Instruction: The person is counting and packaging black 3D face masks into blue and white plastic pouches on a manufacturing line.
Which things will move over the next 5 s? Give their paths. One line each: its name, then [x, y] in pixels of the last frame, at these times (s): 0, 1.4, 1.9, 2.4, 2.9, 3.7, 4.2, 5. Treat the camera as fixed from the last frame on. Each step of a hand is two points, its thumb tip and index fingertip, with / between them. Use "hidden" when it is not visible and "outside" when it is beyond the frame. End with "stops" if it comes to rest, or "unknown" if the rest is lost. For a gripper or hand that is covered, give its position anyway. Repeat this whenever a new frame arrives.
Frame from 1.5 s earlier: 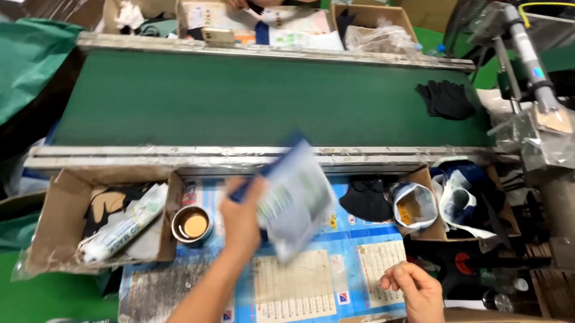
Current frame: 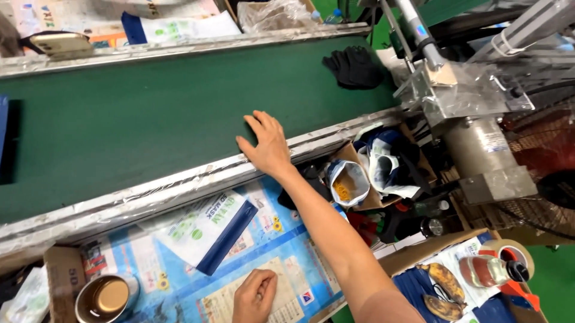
stack of black masks: [355, 68] [291, 66] [264, 145] [267, 320] [254, 315] outside [278, 244] [288, 265]
blue and white mask pouch: [205, 230] [205, 230] [205, 230] [205, 230] [205, 230] [205, 230] [204, 227] [238, 239]
left hand: [274, 278]/[272, 276] [277, 281]/[275, 281] [266, 280]/[266, 270] [249, 307]/[240, 282] outside/[250, 304] outside/[279, 303] [221, 259]/[222, 251] [252, 264]/[249, 264]
right hand: [239, 139]/[249, 116] [282, 101]/[297, 65] [293, 157]/[286, 134] [280, 299]/[272, 269] [285, 322]/[277, 287] [282, 316]/[261, 284] [269, 251]/[261, 246] [272, 272]/[268, 260]

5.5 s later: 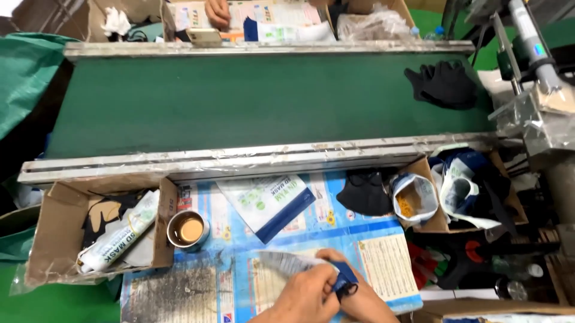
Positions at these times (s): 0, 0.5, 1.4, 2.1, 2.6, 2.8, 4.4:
blue and white mask pouch: [304, 267] [340, 298] [337, 300] [329, 288] [330, 276] [332, 273] [146, 98]
left hand: [329, 284]/[325, 277] [339, 288]/[343, 271] [338, 292]/[334, 287] [335, 291]/[329, 287] [334, 278]/[328, 272] [331, 268]/[325, 265] unknown
right hand: [327, 278]/[325, 257] [350, 293]/[338, 281] [341, 298]/[345, 295] [345, 292]/[346, 293] [366, 288]/[368, 289] [369, 280]/[368, 278] [328, 121]/[346, 101]

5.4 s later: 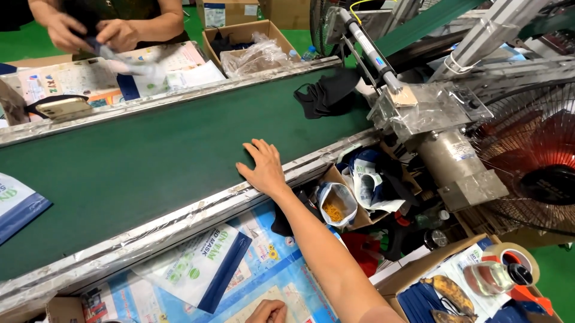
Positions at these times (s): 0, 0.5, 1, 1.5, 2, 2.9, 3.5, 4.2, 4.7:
stack of black masks: [325, 96] [325, 96] [269, 110] [226, 292] [285, 294] outside [268, 266] [274, 295] [283, 317]
blue and white mask pouch: [198, 266] [198, 266] [198, 266] [198, 266] [198, 266] [198, 266] [199, 264] [212, 278] [242, 307]
left hand: [283, 306]/[281, 303] [285, 307]/[283, 304] [287, 312]/[286, 312] [233, 305]/[230, 289] outside outside [224, 284]/[223, 279] [234, 292]/[229, 292] outside/[269, 322]
right hand: [239, 166]/[246, 145] [231, 174]/[234, 145] [276, 130]/[276, 114] [260, 303]/[250, 272] outside/[268, 311] outside/[248, 313] [263, 279]/[258, 273] [269, 304]/[268, 297] [268, 318]/[263, 296]

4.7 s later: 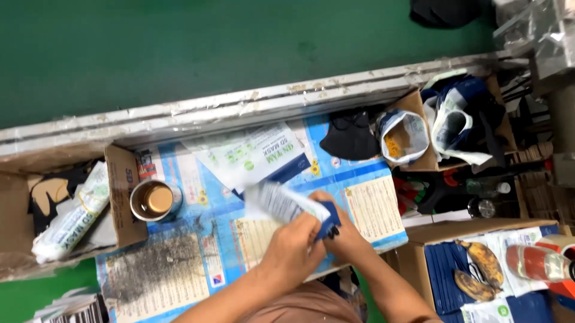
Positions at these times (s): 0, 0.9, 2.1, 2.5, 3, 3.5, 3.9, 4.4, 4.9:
blue and white mask pouch: [289, 206] [325, 243] [318, 237] [285, 198] [2, 32] hidden hidden hidden hidden
stack of black masks: [445, 12] [445, 12] [445, 12] [445, 12] [445, 12] outside [288, 208] [298, 229] [299, 247]
left hand: [317, 236]/[315, 230] [323, 238]/[319, 235] [310, 216]/[298, 215] [248, 165]/[240, 159] [255, 189]/[252, 185] unknown
right hand: [309, 223]/[309, 203] [338, 236]/[338, 229] [346, 238]/[349, 239] [367, 197]/[365, 209] [308, 59]/[324, 10] [370, 24]/[368, 0] [305, 227]/[308, 181] [326, 230]/[321, 200] [301, 239]/[299, 212]

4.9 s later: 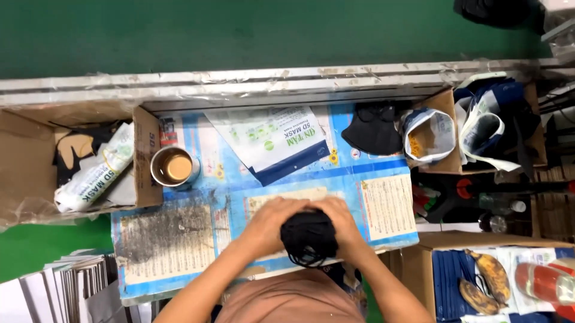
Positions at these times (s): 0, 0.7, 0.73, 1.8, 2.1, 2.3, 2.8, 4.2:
stack of black masks: [309, 236] [314, 224] [325, 205] [364, 184] [340, 203] [369, 198] [362, 240] hidden
blue and white mask pouch: [274, 144] [274, 144] [274, 144] [291, 144] [283, 170] [301, 163] [323, 206] [358, 271]
left hand: [300, 229]/[307, 202] [288, 210]/[299, 194] [287, 198]/[293, 182] [301, 176]/[306, 162] [304, 170]/[302, 167] [327, 199]/[329, 190] [355, 246]/[349, 233] [364, 260]/[359, 252]
right hand: [310, 228]/[311, 201] [317, 233]/[313, 194] [318, 223]/[318, 192] [325, 189]/[324, 176] [318, 200]/[320, 188] [332, 200]/[330, 187] [341, 237]/[339, 209] [356, 253]/[356, 241]

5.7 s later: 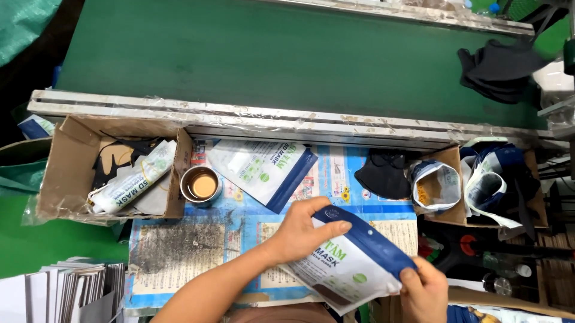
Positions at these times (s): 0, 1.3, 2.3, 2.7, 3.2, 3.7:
stack of black masks: [494, 74] [494, 74] [331, 198] [324, 231] [321, 254] [340, 282]
pile of blue and white pouches: [263, 170] [322, 182] [317, 171] stops
left hand: [343, 226]/[339, 223] [330, 232]/[319, 186] [318, 218]/[310, 197] [301, 248]/[307, 218] [305, 265]/[310, 247] [317, 286]/[335, 261]
right hand: [399, 270]/[393, 268] [331, 133]/[342, 112] [338, 223]/[341, 194] [322, 258]/[325, 238] [325, 270]/[329, 237] [327, 274]/[322, 238]

